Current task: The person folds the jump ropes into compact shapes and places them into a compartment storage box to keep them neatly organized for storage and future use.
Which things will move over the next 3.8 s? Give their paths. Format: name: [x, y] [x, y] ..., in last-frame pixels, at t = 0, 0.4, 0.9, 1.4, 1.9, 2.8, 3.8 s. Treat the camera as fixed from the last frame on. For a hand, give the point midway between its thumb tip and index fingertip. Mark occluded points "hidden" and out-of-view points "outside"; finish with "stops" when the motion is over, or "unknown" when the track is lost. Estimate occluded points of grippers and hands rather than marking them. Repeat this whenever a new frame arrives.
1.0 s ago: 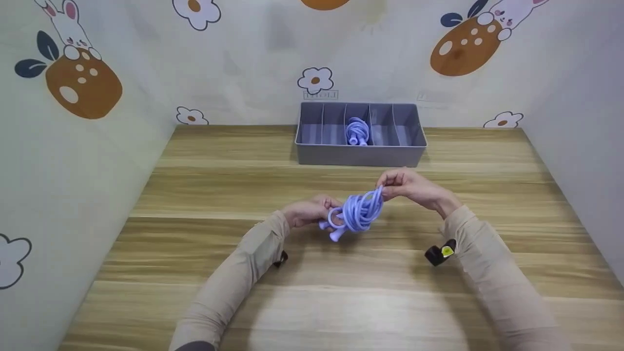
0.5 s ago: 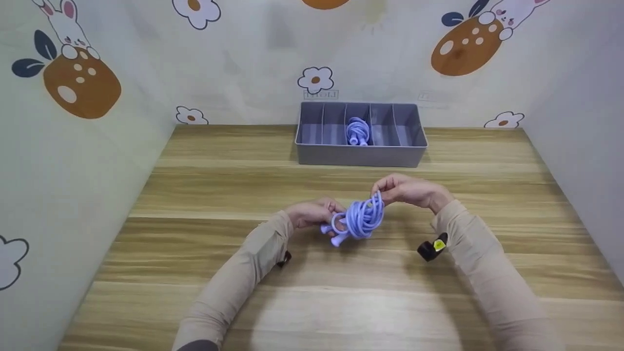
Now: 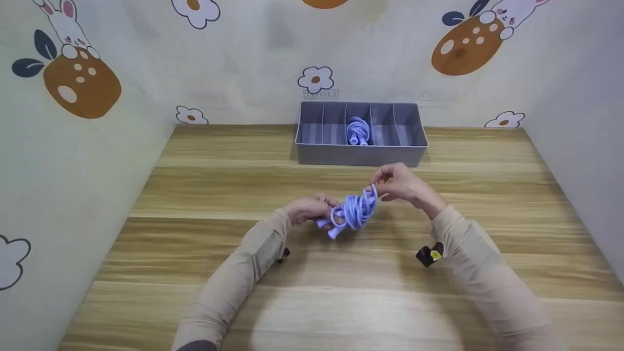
coiled lavender jump rope: [354, 212] [352, 210] [353, 211] [353, 207] [342, 184] [337, 169] [355, 177]
left hand: [337, 225] [336, 224] [337, 224] [338, 218] [333, 199] [333, 186] [352, 193]
right hand: [367, 193] [364, 190] [364, 194] [367, 192] [355, 174] [347, 184] [364, 153]

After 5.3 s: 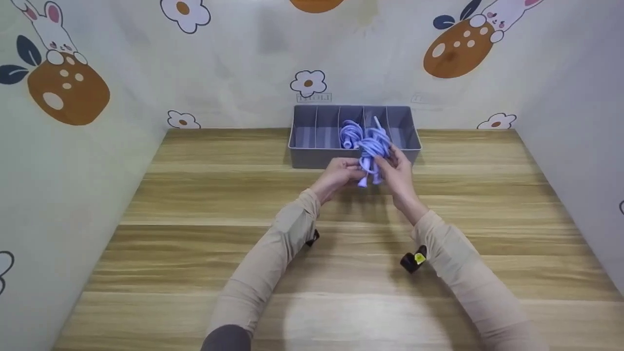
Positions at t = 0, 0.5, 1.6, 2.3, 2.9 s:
coiled lavender jump rope: [373, 151] [382, 135] [380, 116] [374, 116] hidden
left hand: [364, 173] [368, 156] [370, 138] [364, 134] unknown
right hand: [378, 153] [385, 137] [382, 117] [380, 120] unknown

